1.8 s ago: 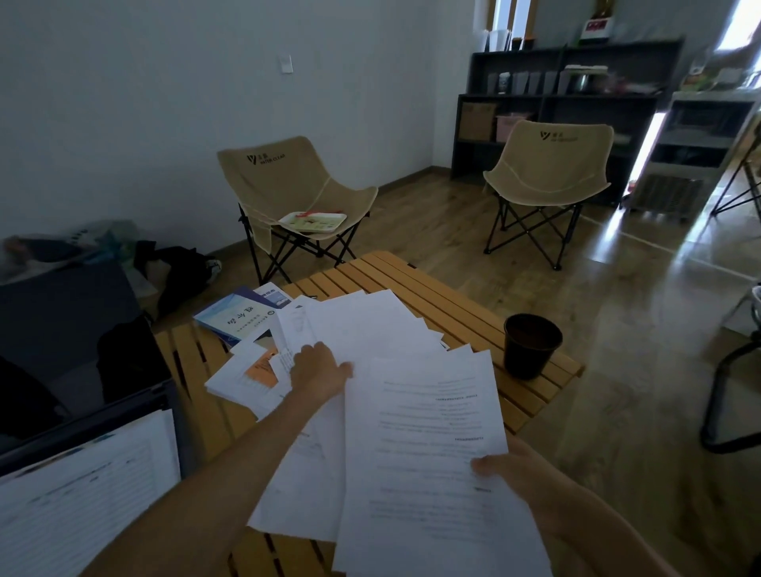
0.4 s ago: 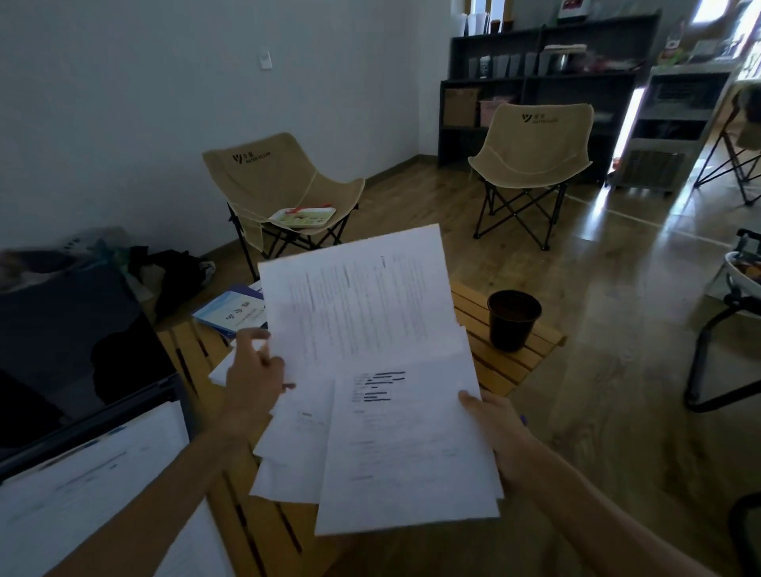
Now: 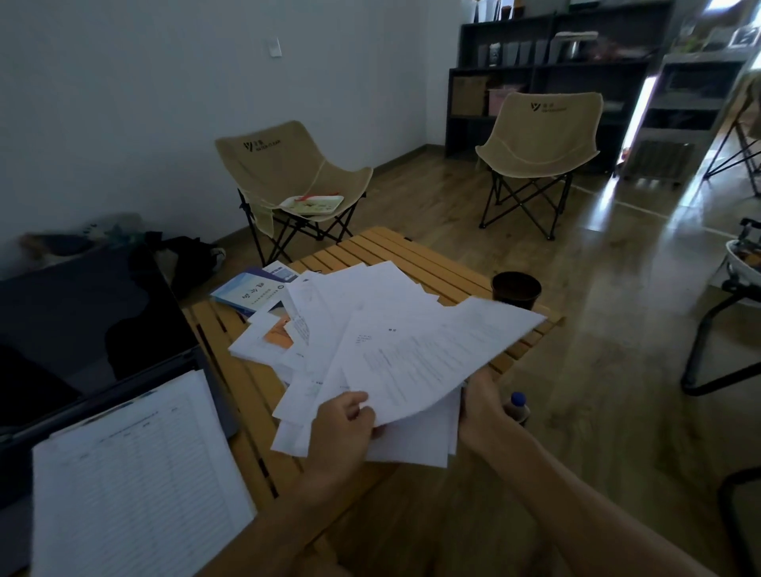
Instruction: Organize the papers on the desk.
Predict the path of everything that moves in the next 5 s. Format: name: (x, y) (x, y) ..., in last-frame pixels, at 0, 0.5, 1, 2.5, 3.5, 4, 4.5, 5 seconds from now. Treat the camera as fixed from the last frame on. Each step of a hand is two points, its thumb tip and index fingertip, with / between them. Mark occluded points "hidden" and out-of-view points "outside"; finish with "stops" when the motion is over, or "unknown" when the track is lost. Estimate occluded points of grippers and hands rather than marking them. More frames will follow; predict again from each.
stack of white papers: (404, 428) (390, 397) (398, 403) (434, 437) (397, 419) (395, 402) (398, 398) (395, 279)
printed text sheet: (428, 355) (396, 381) (401, 392) hidden hidden hidden hidden hidden
sheet with dark heading bars: (363, 297) (363, 297) (369, 290) (405, 395) hidden hidden hidden hidden
paper-clipped text document: hidden hidden hidden hidden (391, 381) (389, 402) (395, 401) (392, 296)
left hand: (367, 406)/(363, 390) (430, 430)/(434, 438) (345, 309)/(334, 311) (413, 338)/(424, 333) (417, 325)/(429, 324) (355, 330)/(340, 328) (357, 352)/(359, 347) (356, 282)/(340, 268)
right hand: (462, 355)/(443, 372) (435, 400)/(435, 391) (439, 395)/(439, 386) (441, 392)/(441, 395) (452, 386)/(445, 388) (454, 363)/(442, 376) (436, 384)/(435, 371) (427, 312)/(433, 295)

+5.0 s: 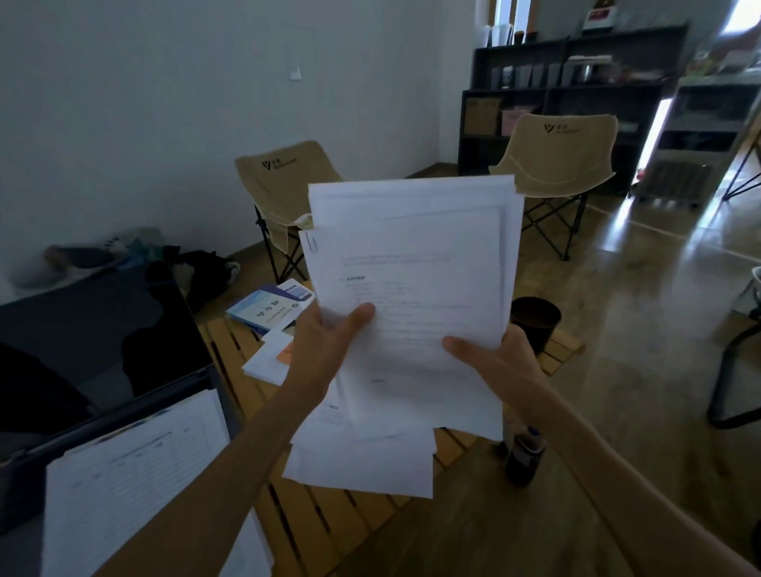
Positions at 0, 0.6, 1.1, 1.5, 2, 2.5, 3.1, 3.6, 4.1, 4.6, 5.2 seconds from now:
stack of white papers: (414, 307) (412, 354) (458, 399) (465, 431) (487, 449) (487, 457) (474, 456) (518, 476) (487, 487) (475, 449) (476, 455)
paper-clipped text document: (410, 324) (412, 361) (458, 399) (465, 431) (487, 449) (487, 457) (474, 456) (525, 489) (494, 501) hidden hidden
blank white sheet: hidden hidden (354, 365) (365, 354) (368, 369) (369, 377) (372, 367) (481, 395) (445, 372) (463, 462) (464, 436)
sheet with short handwritten note: hidden hidden hidden hidden hidden hidden hidden (376, 359) (376, 359) (376, 359) (350, 352)
left hand: (375, 309)/(358, 294) (367, 359)/(363, 333) (359, 371)/(350, 357) (385, 415)/(358, 359) (383, 452)/(369, 388) (387, 431)/(364, 403) (370, 412)/(357, 411) (501, 500)/(490, 482) (348, 341)/(353, 349) (396, 414)/(377, 422) (310, 310)/(331, 297)
right hand: (446, 342)/(452, 324) (441, 361)/(445, 334) (481, 396)/(473, 390) (487, 427)/(476, 421) (503, 445)/(493, 438) (509, 453)/(497, 443) (498, 455)/(490, 447) (510, 422)/(504, 423) (510, 420)/(504, 436) (504, 437)/(504, 429) (505, 412)/(508, 424)

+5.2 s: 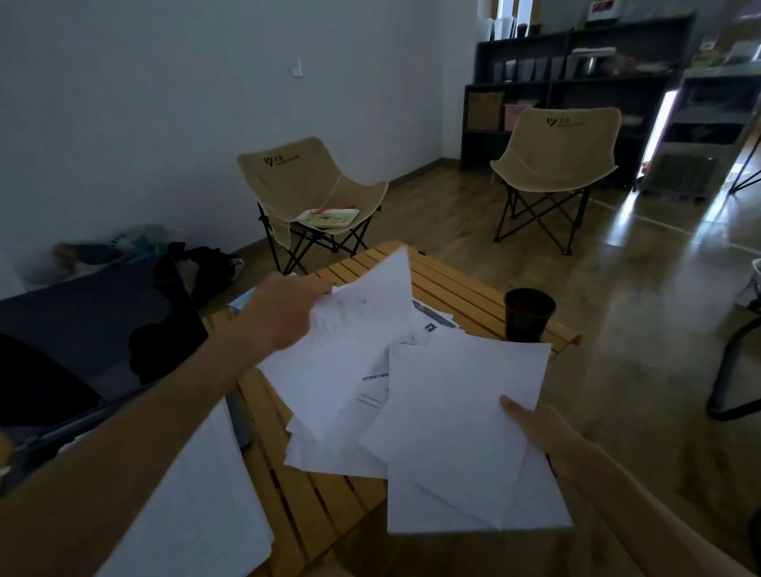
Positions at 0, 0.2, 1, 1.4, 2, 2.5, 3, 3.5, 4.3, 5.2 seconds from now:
stack of white papers: (470, 440) (468, 439) (435, 441) (430, 435) (437, 442) (423, 425) stops
sheet with short handwritten note: (345, 339) (319, 346) (435, 435) (430, 432) hidden hidden hidden hidden hidden hidden
printed table form: hidden hidden (372, 315) (370, 319) (396, 406) (417, 408) (410, 411) (418, 408) hidden hidden
resume with gray header: hidden hidden (430, 319) (430, 319) (430, 319) (430, 319) (366, 337) (323, 276) (427, 406) hidden
resume with blue photo: hidden hidden hidden hidden hidden hidden hidden (352, 359) (353, 349) (421, 400)
left hand: (307, 299)/(328, 287) (322, 276)/(323, 289) (384, 330)/(372, 320) (340, 350)/(329, 343) (402, 334)/(413, 339) (359, 328)/(354, 313) (336, 347)/(301, 335) (270, 316)/(257, 309) (320, 367)/(310, 365) (340, 394)/(322, 403)
right hand: (498, 399)/(502, 411) (492, 406)/(499, 415) (483, 429)/(472, 410) (474, 418)/(466, 396) (476, 398)/(471, 399) (465, 409)/(458, 385) (461, 410)/(452, 389) (464, 403)/(455, 393) (462, 410)/(454, 389) (458, 411)/(456, 393)

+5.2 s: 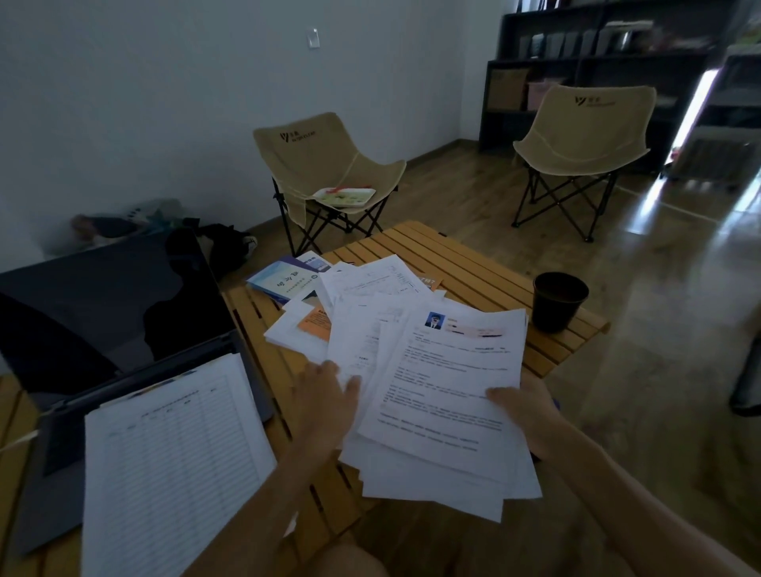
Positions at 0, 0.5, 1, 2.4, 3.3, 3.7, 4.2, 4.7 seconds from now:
stack of white papers: (442, 410) (445, 408) (450, 419) (457, 422) (453, 416) (457, 424) (456, 408) (461, 417)
sheet with faint text sections: (363, 339) (335, 293) (459, 395) hidden hidden hidden hidden hidden
document with blue clip: hidden hidden (364, 355) (453, 398) (452, 399) (474, 412) hidden hidden
sheet with dense paragraphs: hidden hidden hidden (361, 355) (342, 317) (397, 355) (458, 402) (466, 410)
registration form sheet: hidden hidden hidden hidden hidden (367, 284) (375, 296) (384, 291)
left hand: (365, 374)/(345, 382) (264, 327)/(261, 330) (401, 400)/(392, 412) (408, 378)/(406, 374) (298, 303)/(300, 306) (358, 349)/(354, 364) (359, 327)/(347, 326) (350, 306)/(340, 312)
right hand: (485, 396)/(483, 378) (489, 397)/(485, 378) (484, 395)/(483, 379) (489, 373)/(487, 373) (489, 393)/(484, 373) (502, 353)/(487, 373) (493, 386)/(486, 368) (495, 388)/(485, 368)

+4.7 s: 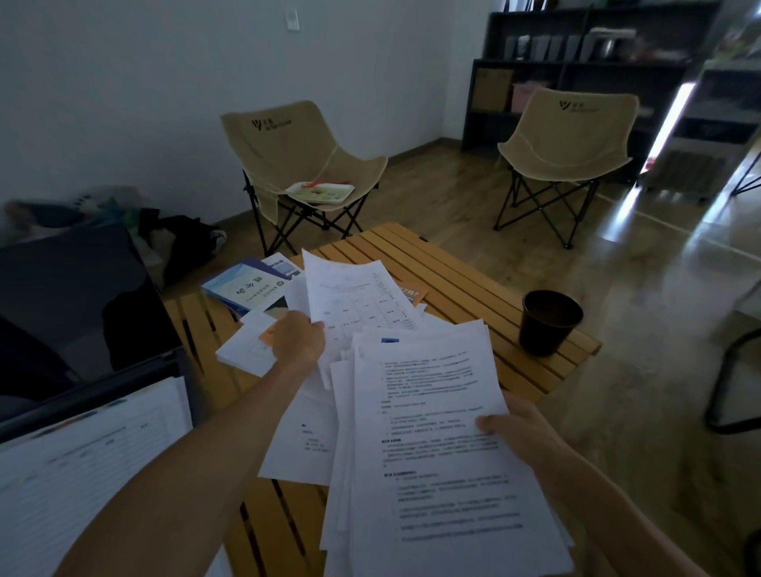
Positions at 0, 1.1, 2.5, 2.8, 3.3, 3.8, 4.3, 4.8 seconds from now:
stack of white papers: (440, 458) (464, 436) (439, 478) (439, 477) (435, 475) (420, 333) (398, 358) (397, 368)
sheet with dense paragraphs: (446, 452) (467, 431) hidden (433, 506) hidden hidden hidden hidden
registration form sheet: (357, 303) (316, 309) (482, 422) (466, 397) (432, 473) (419, 347) (392, 370) (393, 376)
left hand: (317, 321)/(306, 326) (366, 363)/(348, 336) (392, 279)/(378, 267) (382, 369)/(380, 340) (384, 356)/(394, 336) (368, 326)/(352, 299) (346, 317)/(331, 285) (311, 242)/(306, 251)
right hand: (479, 425)/(468, 400) (513, 413)/(498, 382) (484, 393)/(452, 383) (487, 409)/(482, 423) (484, 435)/(473, 415) (474, 337)/(471, 304) (440, 328)/(445, 295) (437, 354)/(439, 322)

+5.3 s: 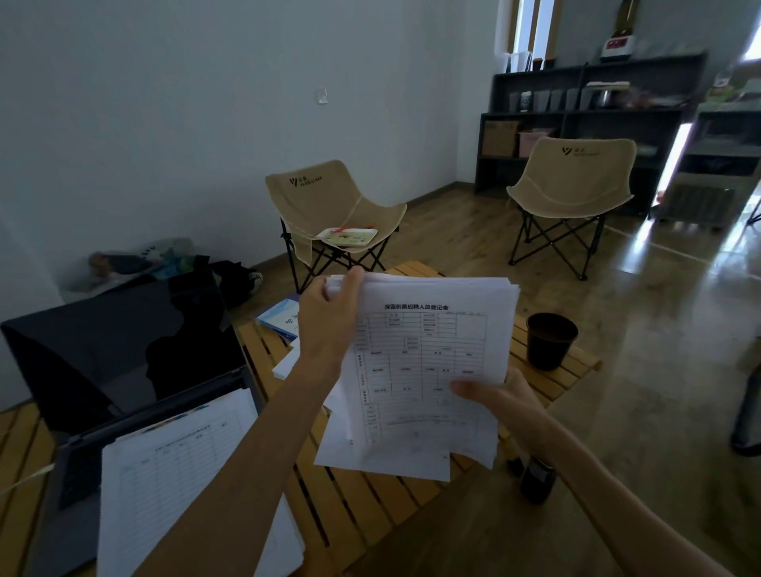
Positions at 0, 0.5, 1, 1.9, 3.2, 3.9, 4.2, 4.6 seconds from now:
stack of white papers: (426, 369) (424, 378) (424, 358) (416, 363) (385, 357) (197, 501) (194, 511) (178, 501)
registration form sheet: (422, 375) (421, 380) (418, 363) (414, 365) (383, 357) (197, 502) (194, 507) (171, 500)
left hand: (358, 270)/(357, 289) (349, 269)/(346, 275) (387, 336)/(380, 325) (350, 265)/(339, 272) (332, 366)/(340, 346) (123, 521)/(120, 499) (119, 526)/(81, 503) (362, 412)/(356, 376)
right hand: (450, 388)/(451, 366) (451, 399)/(450, 378) (452, 386)/(452, 362) (444, 429)/(440, 401) (440, 412)/(425, 401) (265, 524)/(250, 515) (259, 507)/(264, 513) (414, 403)/(419, 411)

